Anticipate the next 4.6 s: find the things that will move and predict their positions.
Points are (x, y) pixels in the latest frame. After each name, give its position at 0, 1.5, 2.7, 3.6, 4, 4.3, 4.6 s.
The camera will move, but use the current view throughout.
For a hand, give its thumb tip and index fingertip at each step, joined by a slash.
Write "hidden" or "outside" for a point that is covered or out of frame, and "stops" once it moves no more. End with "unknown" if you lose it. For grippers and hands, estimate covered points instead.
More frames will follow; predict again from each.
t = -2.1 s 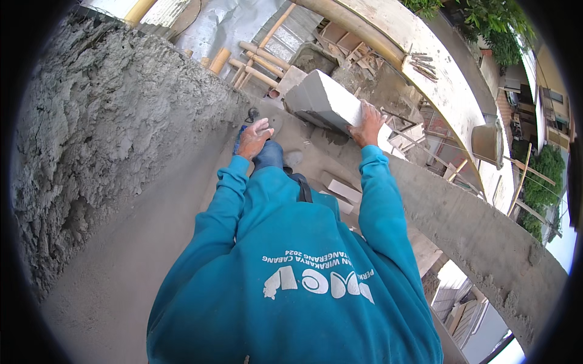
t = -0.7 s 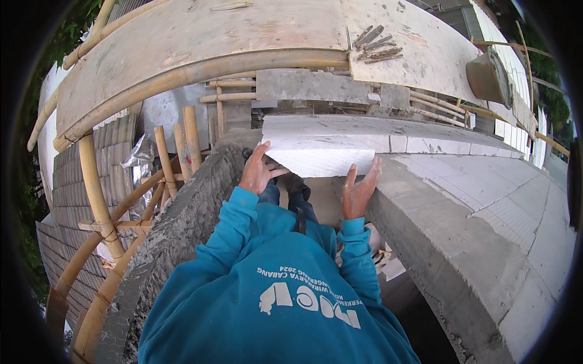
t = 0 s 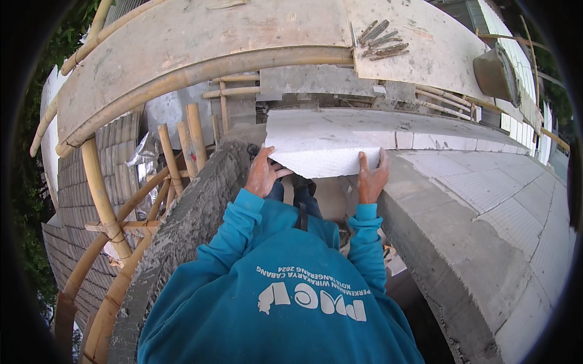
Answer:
left hand: (271, 147)/(281, 143) (291, 151)/(291, 142) (296, 147)/(301, 140) (236, 150)/(237, 146) (201, 137)/(206, 128) outside/(278, 353) outside
right hand: (361, 154)/(382, 150) (359, 178)/(354, 143) (354, 174)/(353, 143) (338, 207)/(340, 192) (338, 203)/(340, 191) (340, 210)/(342, 200) (343, 218)/(347, 211)

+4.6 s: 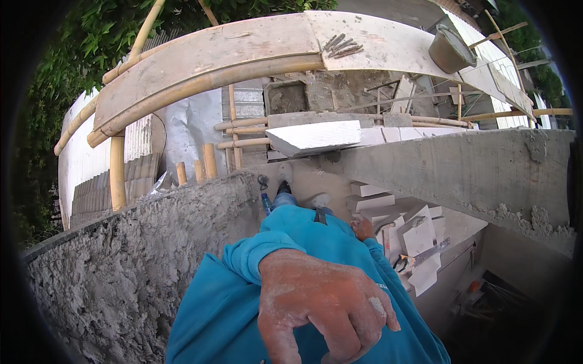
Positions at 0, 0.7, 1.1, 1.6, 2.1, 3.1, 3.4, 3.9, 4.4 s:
small round mortar bucket: hidden hidden (351, 266) (351, 266) (351, 266) (351, 266) (349, 267) (344, 266) (340, 262)
left hand: outside/(328, 363) outside/(343, 348) (352, 183)/(348, 186) (350, 139)/(344, 138) (341, 204)/(334, 198) (323, 239)/(316, 236) (326, 238)/(318, 236) (309, 231)/(302, 230) (306, 230)/(298, 228)
right hand: (351, 222)/(353, 216) (346, 222)/(350, 216) (338, 222)/(340, 220) (335, 218)/(339, 217) (318, 253)/(321, 254) (349, 273)/(347, 274) (342, 270)/(341, 272) (341, 274)/(339, 275) (347, 278)/(345, 281)

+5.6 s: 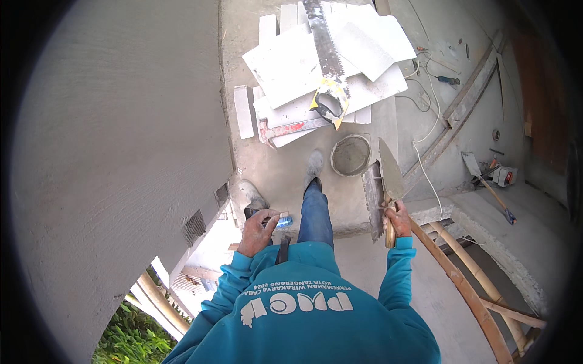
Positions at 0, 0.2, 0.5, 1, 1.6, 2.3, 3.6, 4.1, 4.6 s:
white angle-cut concrete block: (161, 271) (161, 271) (161, 271) (161, 271) (161, 271) (161, 271) (154, 268) (184, 282) (235, 239)
notched trowel with wooden handle: (374, 200) (344, 200) (258, 204) (209, 250) (128, 312) (99, 202) (96, 215) stops
pointed trowel with wooden handle: (391, 187) (362, 186) (243, 200) (211, 227) (270, 175) hidden hidden (338, 213) (362, 189)
left hand: (277, 220)/(276, 216) (277, 233)/(275, 218) (258, 223)/(238, 205) (219, 263)/(206, 253) (144, 322)/(143, 321) (103, 211)/(103, 211) (179, 258)/(161, 258) (199, 285)/(173, 282) (229, 268)/(202, 251)
right hand: (384, 210)/(386, 203) (370, 215)/(372, 204) (293, 213)/(287, 186) (253, 219)/(242, 197) (284, 159)/(285, 152) (289, 210)/(297, 202) (305, 212)/(306, 201) (332, 212)/(339, 206) (367, 207)/(373, 201)

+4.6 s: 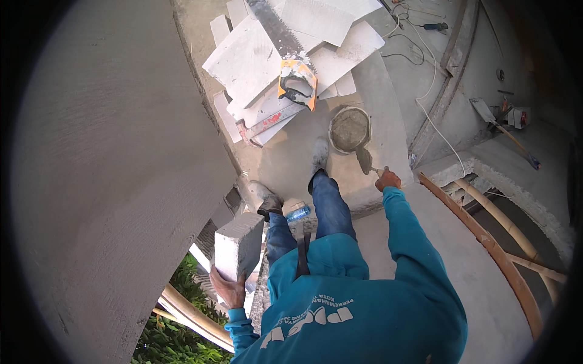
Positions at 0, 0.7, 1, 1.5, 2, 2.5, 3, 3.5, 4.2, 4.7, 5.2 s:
white angle-cut concrete block: (239, 248) (256, 209) (252, 218) (252, 223) (227, 276) (234, 317) (240, 312) stops
pointed trowel with wooden handle: (368, 163) (350, 148) (346, 147) (358, 154) (304, 174) (221, 224) (204, 227) (221, 229) (212, 237) (208, 248) (214, 255)
left hand: (244, 274)/(214, 264) (246, 222)/(232, 223) (236, 231)/(232, 232) (230, 243)/(234, 237) (236, 283)/(233, 286) (245, 315)/(249, 320) (255, 311)/(257, 315) (256, 309)/(258, 315) stops
right hand: (379, 180)/(385, 172) (366, 163)/(366, 154) (359, 161)/(362, 156) (375, 169)/(377, 162) (333, 179)/(329, 165) (252, 228)/(247, 218) (234, 228)/(225, 222) (245, 232)/(235, 223) (233, 236)/(225, 229) (216, 246)/(210, 234) (222, 249)/(212, 244)

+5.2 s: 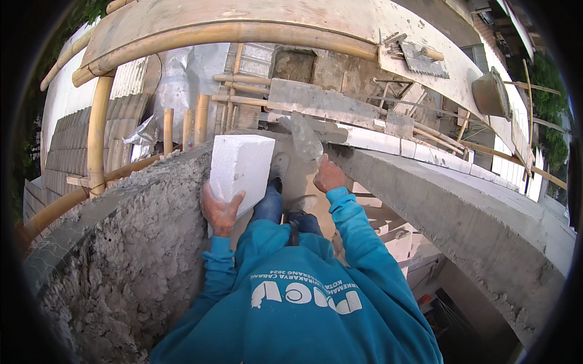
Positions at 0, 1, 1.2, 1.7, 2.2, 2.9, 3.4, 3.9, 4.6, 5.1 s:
white angle-cut concrete block: (240, 171) (244, 171) (246, 173) (245, 171) (242, 170) (242, 169) (247, 166) (248, 163) (256, 165) (309, 132)
pointed trowel with wooden handle: (307, 141) (341, 159) (338, 158) (328, 155) (343, 150) (336, 155) (331, 160) (326, 166) (311, 147) (335, 211)
left hand: (243, 194)/(215, 181) (241, 193)/(217, 176) (244, 196)/(220, 177) (242, 194)/(219, 177) (240, 193)/(216, 175) (240, 194)/(216, 175) (243, 192)/(220, 172) (245, 181)/(220, 165) (251, 175)/(229, 162) (300, 155)/(290, 118)
right hand: (320, 174)/(326, 159) (322, 188)/(338, 180) (311, 181)/(327, 180) (308, 181)/(318, 179) (327, 169)/(334, 169) (311, 171)/(320, 174) (301, 177)/(309, 178) (303, 190)/(312, 188) (302, 178)/(312, 170) (329, 241)/(337, 233)

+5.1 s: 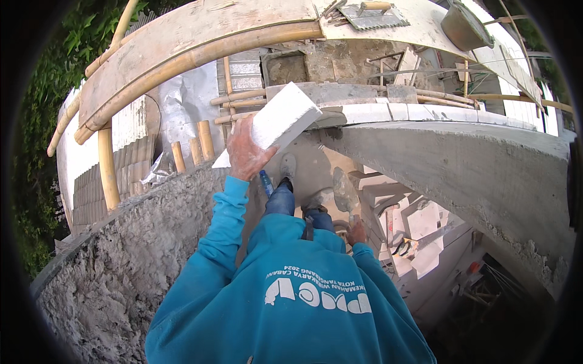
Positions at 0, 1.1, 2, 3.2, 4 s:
white angle-cut concrete block: (276, 123) (319, 112) (310, 115) (313, 114) (320, 109)
pointed trowel with wooden handle: (346, 196) hidden hidden hidden (358, 209)
left hand: (275, 146)/(254, 116) (329, 123)/(329, 95) (327, 126)/(326, 100) (323, 123)/(326, 97) (314, 126)/(315, 92)

